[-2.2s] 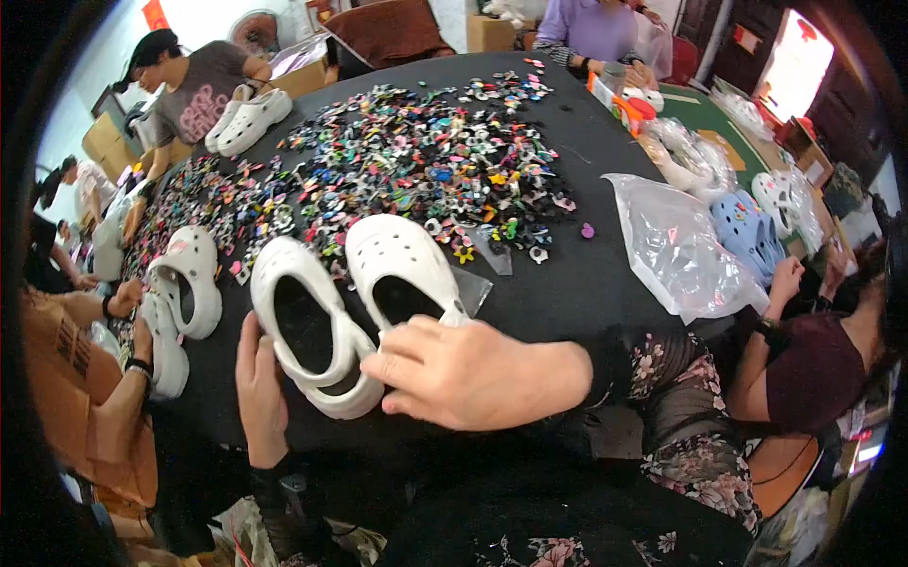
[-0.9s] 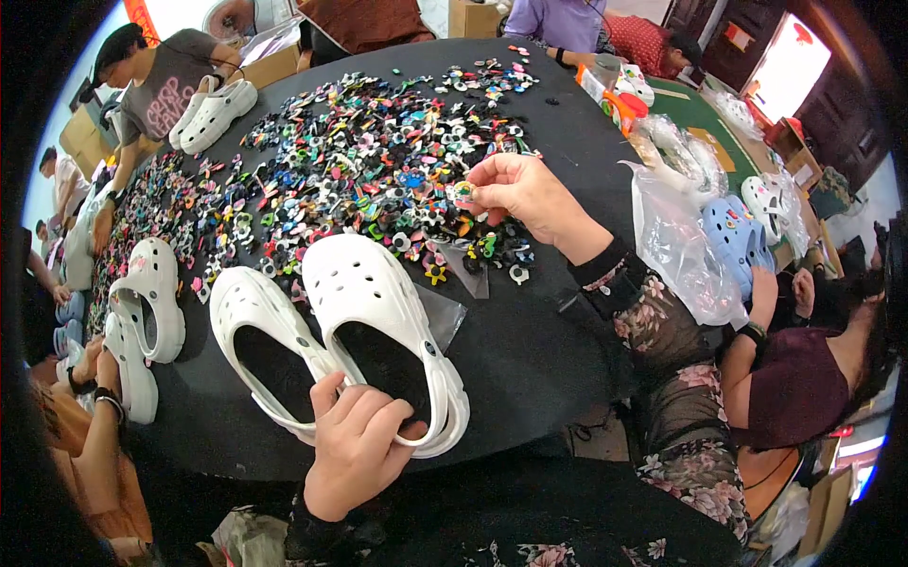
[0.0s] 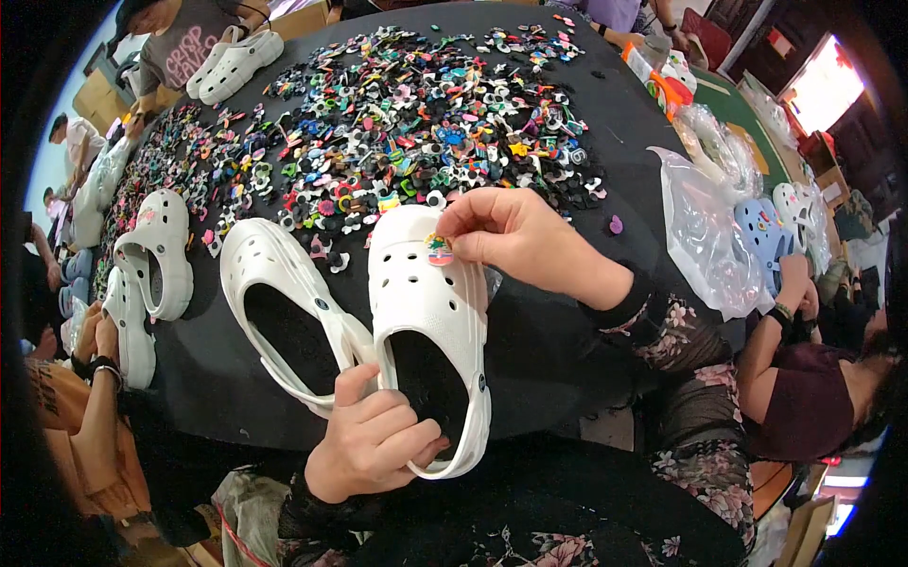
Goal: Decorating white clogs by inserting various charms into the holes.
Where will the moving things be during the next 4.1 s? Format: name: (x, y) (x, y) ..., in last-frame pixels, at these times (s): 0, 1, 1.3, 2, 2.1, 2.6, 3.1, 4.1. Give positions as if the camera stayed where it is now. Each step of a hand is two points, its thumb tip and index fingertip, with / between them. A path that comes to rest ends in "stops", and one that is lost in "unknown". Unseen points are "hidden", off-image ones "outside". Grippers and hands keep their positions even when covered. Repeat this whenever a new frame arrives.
white clog: (428, 326) (424, 336) (423, 329) (431, 311) (434, 304) (433, 286) (443, 292) (436, 321)
round multicolored charm: (440, 249) (437, 238) hidden hidden hidden (538, 98) (623, 90) (585, 133)
left hand: (437, 437)/(428, 433) (430, 434)/(413, 430) (414, 423)/(415, 429) (420, 425)/(414, 423) (412, 418)/(407, 413) (403, 416)/(405, 409) (409, 407)/(404, 400) (408, 474)/(429, 430)
right hand: (454, 248)/(440, 237) (454, 237)/(448, 228) (450, 236)/(451, 228) (452, 225)/(452, 214) (467, 217)/(464, 210) (547, 96)/(533, 98) (635, 93)/(624, 90) (597, 141)/(591, 128)

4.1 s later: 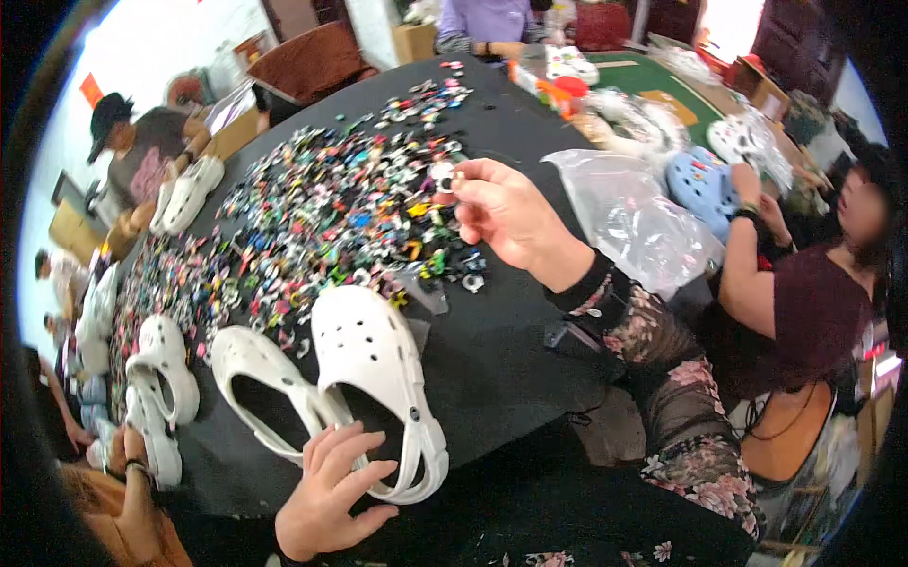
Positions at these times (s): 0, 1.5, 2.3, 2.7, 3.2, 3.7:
white clog: (376, 380) (352, 385) (371, 386) stops
round multicolored charm: (444, 180) (368, 314) (341, 329) (336, 335) (334, 339) (333, 342)
left hand: (389, 512)/(387, 470) (306, 402)/(295, 376) (352, 400)/(347, 371) (351, 398)/(347, 370) (356, 401)/(343, 373) (347, 399)/(338, 375)
right hand: (454, 183)/(450, 172) (387, 314)/(378, 303) (365, 336)/(362, 322) (360, 345)/(356, 330) (358, 371)/(366, 356) (350, 339)/(356, 330)

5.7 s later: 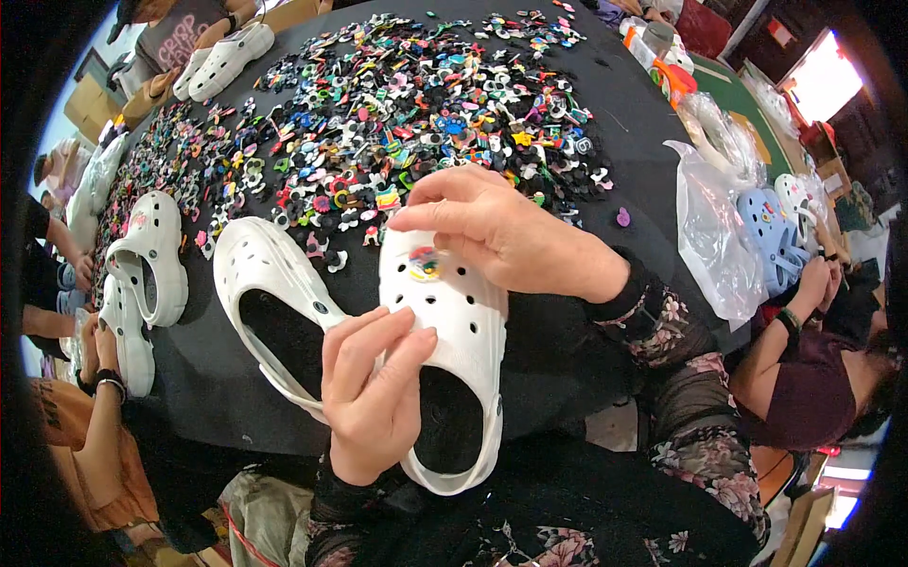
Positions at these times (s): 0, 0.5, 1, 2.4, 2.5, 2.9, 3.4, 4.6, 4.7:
white clog: (447, 347) (462, 353) (464, 352) (469, 345) (466, 345) (462, 350) (466, 349) stops
round multicolored charm: (424, 264) (441, 280) (446, 275) (469, 267) stops
teal flip-flop charm: hidden hidden hidden hidden hidden (516, 175) (502, 264) (504, 306) (505, 307)
left hand: (412, 355)/(424, 329) (421, 375)/(435, 364) (425, 369)/(439, 354) (423, 352)/(440, 327) (422, 353)/(439, 328) (421, 354)/(441, 328) (425, 351)/(439, 328) (419, 349)/(432, 326) (419, 348)/(431, 327)
right hand: (435, 247)/(405, 235) (463, 255)/(432, 265) (463, 272)/(433, 265) (578, 110)/(576, 106) (576, 106)/(575, 103) (536, 171)/(519, 163) (516, 268)/(502, 251) (513, 326)/(512, 312) (513, 327)/(511, 312)

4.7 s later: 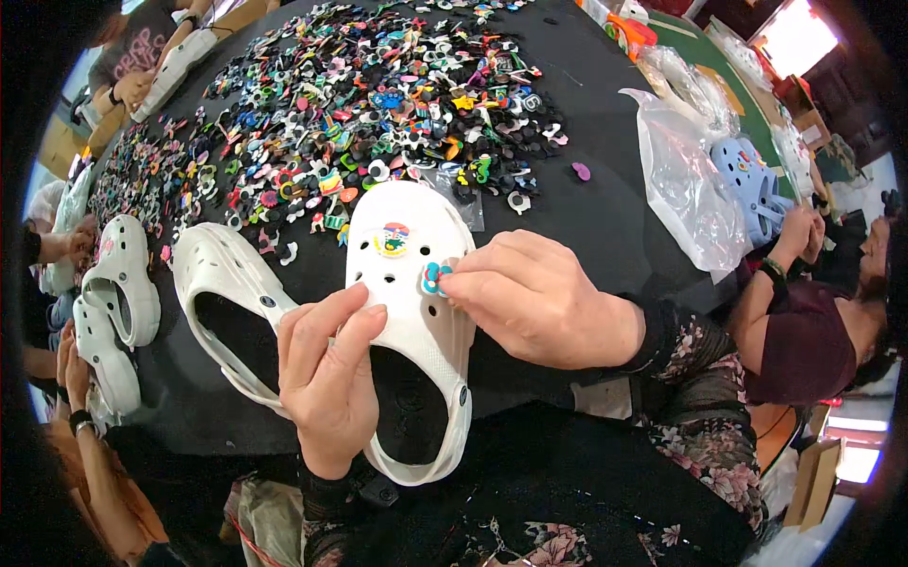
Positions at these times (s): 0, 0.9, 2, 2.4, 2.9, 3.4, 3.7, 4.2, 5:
brown coconut drink charm: hidden hidden hidden hidden hidden (496, 67) (496, 63) (381, 254) (381, 263)
left hand: (363, 334)/(370, 310) (351, 328)/(360, 304) (371, 360)/(354, 320) (377, 368)/(352, 327) (377, 364)/(354, 326) (377, 366)/(353, 326) (373, 367)/(349, 329) (379, 362)/(359, 322) (387, 364)/(358, 325)
right hand: (463, 300)/(453, 284) (471, 284)/(457, 284) (533, 51)/(527, 47) (508, 81)/(500, 72) (509, 74)/(511, 73) (505, 62)/(503, 71) (472, 85)/(470, 83) (428, 264)/(389, 242) (405, 272)/(388, 258)

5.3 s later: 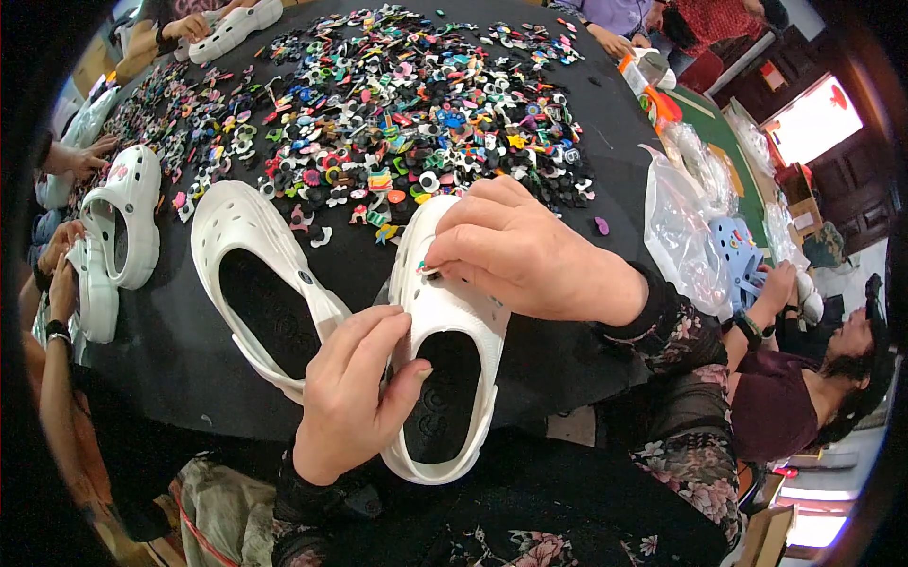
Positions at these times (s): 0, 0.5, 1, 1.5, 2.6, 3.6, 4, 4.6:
white clog: (260, 283) (260, 283) (260, 283) (260, 283) (279, 303) (274, 292) (261, 287) (261, 287)
brown coconut drink charm: (430, 271) (422, 266) (426, 277) (432, 268) (358, 211) (367, 199) (443, 270) (436, 268)
left hand: (419, 363)/(404, 318) (420, 366)/(409, 321) (418, 366)/(411, 321) (414, 371)/(418, 332) (262, 269)/(259, 241) (275, 272)/(273, 243) (419, 364)/(411, 302) (422, 356)/(418, 301)
right hand: (454, 274)/(445, 260) (464, 292)/(460, 273) (481, 300)/(458, 279) (489, 280)/(450, 272) (366, 222)/(352, 217) (363, 196)/(366, 194) (441, 257)/(431, 255) (467, 280)/(448, 263)

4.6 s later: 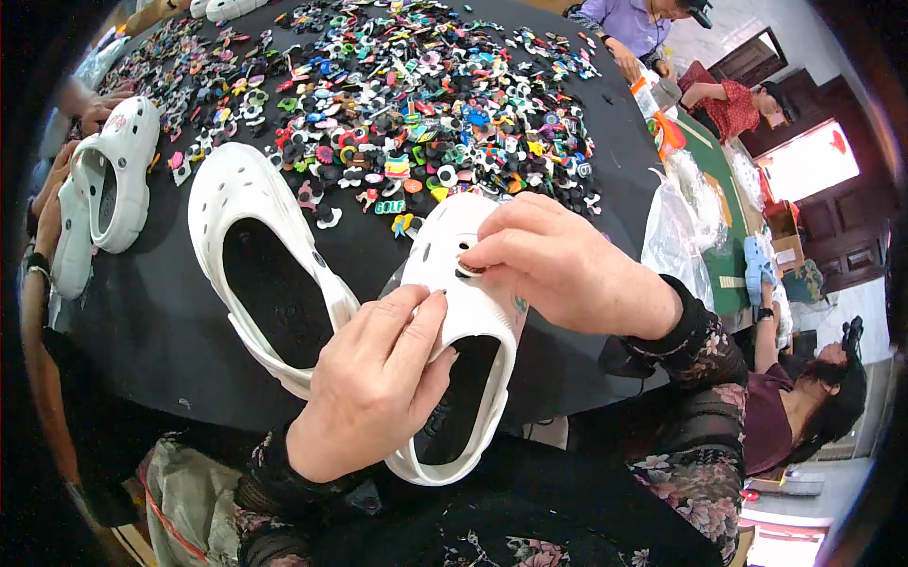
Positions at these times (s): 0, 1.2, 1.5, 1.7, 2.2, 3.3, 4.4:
white clog: (461, 329) (463, 336) (465, 332) (467, 334) (465, 334) (467, 296) (564, 261)
brown coconut drink charm: (467, 266) (467, 273) (467, 274) (474, 275) hidden (464, 236) (464, 236)
left hand: (434, 354)/(441, 297) (423, 355)/(427, 317) (425, 355)/(433, 319) (435, 356)/(440, 320) (430, 355)/(438, 320) (433, 338)/(445, 303) (484, 296)/(504, 261)
right hand: (491, 281)/(477, 262) (505, 326)/(480, 310) (504, 307)/(490, 294) (499, 288)/(485, 278) (497, 300)/(499, 286) (539, 397)/(556, 280) (617, 254)/(611, 233)

